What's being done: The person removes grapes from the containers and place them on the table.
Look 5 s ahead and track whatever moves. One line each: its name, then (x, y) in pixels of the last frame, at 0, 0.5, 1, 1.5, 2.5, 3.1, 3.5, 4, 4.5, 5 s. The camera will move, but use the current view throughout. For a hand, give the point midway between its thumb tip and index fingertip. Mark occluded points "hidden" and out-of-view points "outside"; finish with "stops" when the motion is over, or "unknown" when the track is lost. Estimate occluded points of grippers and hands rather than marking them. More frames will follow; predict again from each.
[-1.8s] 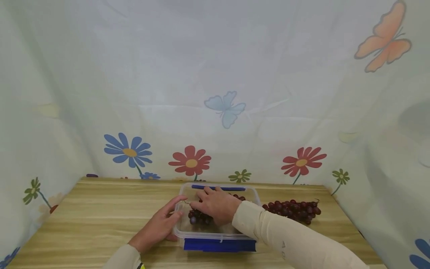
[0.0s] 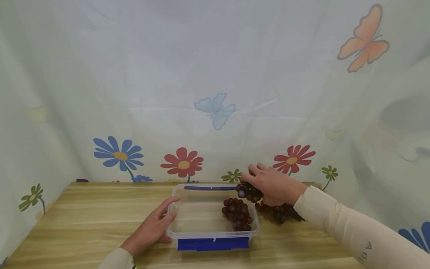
dark purple grape bunch: (259, 194) (272, 207) (275, 214) (280, 225) (280, 233) (275, 231) (275, 235) stops
right hand: (249, 189) (259, 191) (263, 202) (267, 214) (264, 222) (260, 220) (255, 210) (247, 201) (229, 199) (228, 207)

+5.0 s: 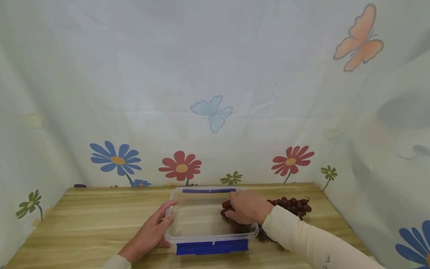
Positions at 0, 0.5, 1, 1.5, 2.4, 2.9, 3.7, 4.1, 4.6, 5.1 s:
red grape bunch: (232, 215) (229, 218) (229, 218) (223, 216) (219, 213) (220, 212) (224, 205) (227, 202) (234, 203) (251, 203)
right hand: (227, 209) (219, 217) (220, 221) (216, 215) (211, 211) (212, 209) (216, 203) (219, 200) (226, 200) (242, 199)

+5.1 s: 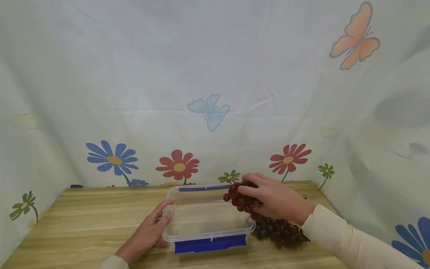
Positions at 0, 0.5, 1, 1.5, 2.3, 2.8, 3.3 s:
red grape bunch: (249, 202) (275, 220) (293, 241) (273, 247) stops
right hand: (239, 197) (268, 214) (281, 241) (261, 248) (263, 243) (275, 253) (275, 250)

